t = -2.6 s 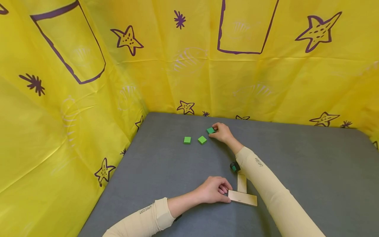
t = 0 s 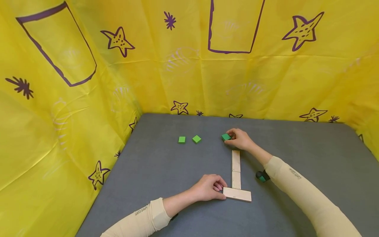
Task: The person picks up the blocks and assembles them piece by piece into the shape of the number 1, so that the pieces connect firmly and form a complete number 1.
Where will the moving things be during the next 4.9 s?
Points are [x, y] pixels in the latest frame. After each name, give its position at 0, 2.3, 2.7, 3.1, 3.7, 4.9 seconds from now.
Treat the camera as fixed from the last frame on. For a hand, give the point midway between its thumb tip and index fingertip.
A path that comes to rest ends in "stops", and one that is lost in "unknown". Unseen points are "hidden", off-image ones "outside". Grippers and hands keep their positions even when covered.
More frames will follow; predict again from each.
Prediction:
dark green square block: [226, 137] [235, 146] stops
left hand: [224, 195] [224, 196] [224, 196] [224, 195] [223, 187] [202, 150]
right hand: [225, 138] [234, 147] stops

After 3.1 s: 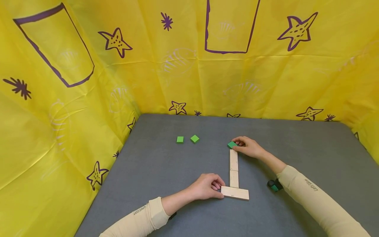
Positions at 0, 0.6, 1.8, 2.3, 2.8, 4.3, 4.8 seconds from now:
left hand: [222, 194] [221, 186] [200, 149] [188, 140] [181, 135] [178, 140] [178, 140]

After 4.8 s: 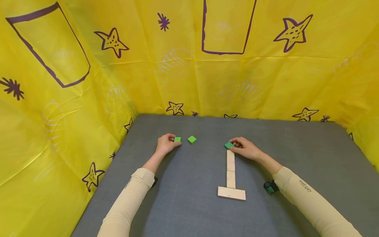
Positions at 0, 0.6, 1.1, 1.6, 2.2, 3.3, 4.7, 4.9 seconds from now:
light green square block: [177, 140] [177, 140] [183, 146] [193, 152] [205, 155] [217, 149] [222, 146] [222, 146]
left hand: [175, 140] [175, 141] [181, 147] [192, 153] [204, 157] [216, 150] [221, 147] [221, 147]

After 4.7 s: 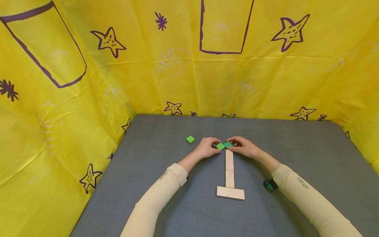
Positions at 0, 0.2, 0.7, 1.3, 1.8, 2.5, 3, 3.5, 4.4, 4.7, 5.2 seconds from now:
left hand: [220, 147] [219, 147] [219, 146] [215, 144] [208, 141] [197, 136] [191, 135] [187, 134] [189, 140] stops

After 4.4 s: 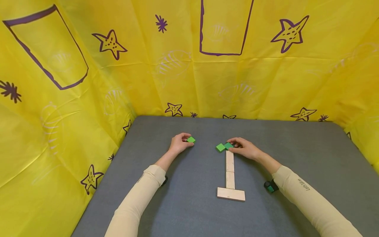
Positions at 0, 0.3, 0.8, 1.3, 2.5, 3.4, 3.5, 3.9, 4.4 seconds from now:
light green square block: [191, 140] [191, 140] [193, 140] [196, 141] [208, 145] [213, 148] [213, 148] [213, 148] hidden
left hand: [190, 140] [190, 140] [192, 141] [195, 141] [208, 146] [212, 149] stops

